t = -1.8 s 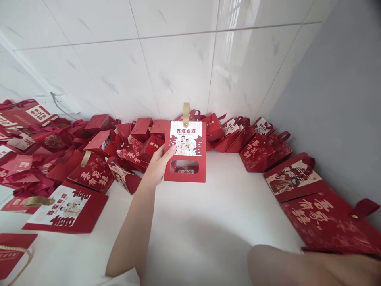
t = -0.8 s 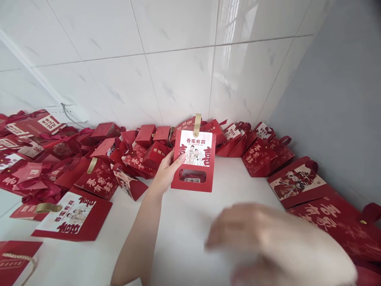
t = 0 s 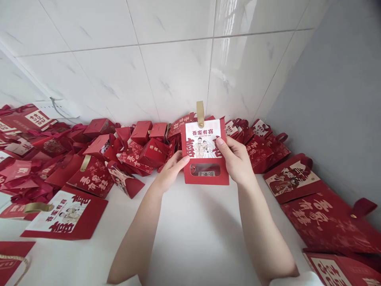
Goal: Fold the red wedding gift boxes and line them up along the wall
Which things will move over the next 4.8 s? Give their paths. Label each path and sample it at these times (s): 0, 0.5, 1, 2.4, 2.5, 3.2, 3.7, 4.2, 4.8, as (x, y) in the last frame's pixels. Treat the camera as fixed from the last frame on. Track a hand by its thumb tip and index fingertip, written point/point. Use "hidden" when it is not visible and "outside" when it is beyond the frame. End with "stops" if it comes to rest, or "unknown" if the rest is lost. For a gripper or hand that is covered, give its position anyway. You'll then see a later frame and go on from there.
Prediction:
red gift box with window and gold handle: (205, 152) (186, 142) (189, 139) (193, 147) (190, 147) (198, 152) (201, 175) (196, 186) (196, 187)
left hand: (189, 156)/(193, 151) (172, 144)/(180, 145) (175, 147)/(180, 143) (182, 150)/(190, 150) (181, 149)/(191, 150) (189, 162)/(187, 150) (192, 186)/(196, 171) (195, 175)/(196, 176) (195, 177)/(195, 175)
right hand: (219, 140)/(211, 146) (198, 156)/(194, 154) (202, 151)/(200, 153) (201, 159)/(199, 138) (199, 159)/(199, 138) (210, 163)/(208, 141) (215, 178)/(208, 170) (205, 181)/(209, 179) (201, 176)/(202, 178)

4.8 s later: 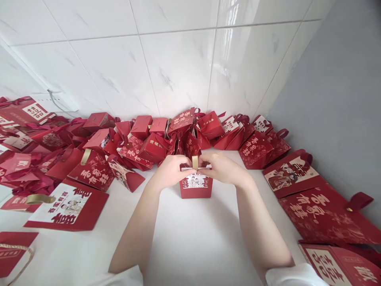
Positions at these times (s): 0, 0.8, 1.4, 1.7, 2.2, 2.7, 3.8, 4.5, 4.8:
left hand: (195, 171)/(195, 170) (191, 171)/(189, 175) (191, 171)/(190, 174) (191, 171)/(191, 174) (194, 173)/(195, 173) (193, 171)/(190, 175) (200, 165)/(199, 166) (201, 167)/(198, 170) (198, 165)/(196, 168)
right hand: (201, 170)/(202, 172) (203, 170)/(203, 173) (203, 170)/(202, 173) (203, 171)/(203, 173) (202, 171)/(203, 174) (201, 170)/(205, 174) (203, 161)/(200, 164) (207, 168)/(196, 164) (201, 165)/(201, 157)

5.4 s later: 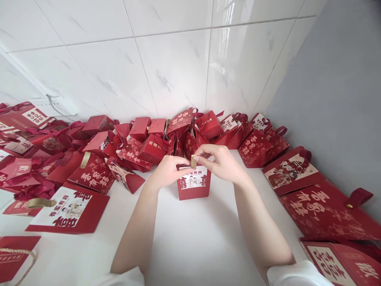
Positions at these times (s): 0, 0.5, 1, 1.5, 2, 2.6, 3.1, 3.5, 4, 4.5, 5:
red gift box with window and gold handle: (193, 182) (192, 182) (190, 182) (190, 182) (191, 164) (195, 143) (196, 143) (196, 143) (205, 137) (198, 140) (198, 141)
left hand: (195, 169)/(195, 170) (193, 169)/(192, 170) (185, 170)/(186, 171) (185, 175)/(182, 177) (185, 165)/(185, 155) (179, 143)/(185, 145) (182, 146)/(191, 149) (183, 148)/(190, 148) (190, 158)/(196, 150) (187, 156)/(190, 149) (182, 151)/(186, 152)
right hand: (197, 158)/(196, 163) (195, 155)/(196, 159) (198, 169)/(196, 172) (201, 177)/(204, 177) (198, 159)/(195, 151) (202, 149)/(201, 132) (208, 138)/(202, 135) (208, 138)/(202, 135) (219, 131)/(211, 128) (213, 137)/(209, 126) (209, 143)/(202, 143)

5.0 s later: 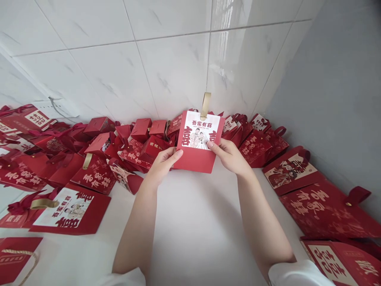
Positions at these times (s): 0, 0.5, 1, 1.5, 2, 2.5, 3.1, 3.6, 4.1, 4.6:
red gift box with window and gold handle: (199, 141) (184, 132) (186, 139) (196, 145) (203, 167) (199, 170) (193, 167) (193, 163) (193, 168) (196, 159)
left hand: (183, 151)/(187, 152) (168, 141)/(176, 137) (169, 142)/(182, 146) (164, 151)/(172, 132) (180, 160)/(193, 150) (195, 164)/(194, 174) (192, 159)/(184, 154) (199, 163)/(185, 150) (176, 145)/(176, 157) (172, 147)/(174, 150)
right hand: (210, 143)/(202, 143) (210, 139)/(214, 146) (198, 150)/(208, 165) (214, 139)/(215, 121) (224, 164)/(208, 151) (221, 177)/(223, 184) (208, 175)/(212, 183) (204, 179)/(205, 186) (207, 183)/(209, 191) (217, 159)/(225, 172)

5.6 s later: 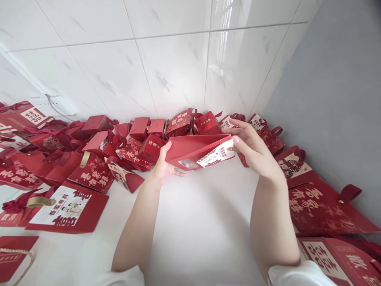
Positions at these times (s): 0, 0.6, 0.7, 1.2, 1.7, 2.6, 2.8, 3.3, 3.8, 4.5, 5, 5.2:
red gift box with window and gold handle: (198, 152) (198, 151) (197, 151) (189, 138) (188, 146) (183, 140) (186, 139) (192, 144) (191, 149) (190, 150) (202, 148) (205, 150)
left hand: (171, 141)/(187, 146) (174, 148)/(176, 135) (173, 147)/(174, 134) (172, 142)/(170, 138) (183, 145)/(176, 138) (165, 139)/(171, 135) (165, 140)/(170, 138) (165, 141)/(177, 139) (162, 140)/(176, 139) (165, 141)/(176, 138) (180, 160)/(183, 138) (186, 164)/(189, 139)
right hand: (235, 138)/(230, 121) (228, 146)/(220, 143) (227, 145)/(220, 140) (221, 144)/(214, 117) (209, 152)/(194, 126) (192, 160)/(182, 151) (207, 148)/(200, 137) (233, 136)/(228, 124) (224, 150)/(222, 143) (224, 151)/(222, 150) (238, 144)/(238, 138) (240, 142)/(241, 138)

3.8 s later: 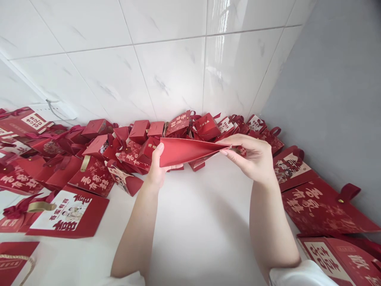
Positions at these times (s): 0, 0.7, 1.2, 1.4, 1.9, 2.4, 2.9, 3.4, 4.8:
red gift box with window and gold handle: (189, 151) (189, 152) (201, 150) (204, 152) (209, 157) (209, 157) (206, 153) (201, 145) (185, 140)
left hand: (161, 143)/(175, 142) (164, 144)/(175, 140) (179, 162)/(182, 141) (185, 166)/(187, 141) (192, 182)/(195, 147) (197, 178)/(193, 148) (177, 147)/(183, 147) (174, 144)/(186, 145) (170, 144)/(186, 146)
right hand: (222, 152)/(220, 145) (222, 153)/(221, 152) (235, 145)/(236, 139) (238, 144)/(238, 139) (243, 141)/(242, 136) (235, 141)/(236, 143) (235, 135)/(236, 123) (224, 144)/(230, 119) (193, 170)/(189, 169)

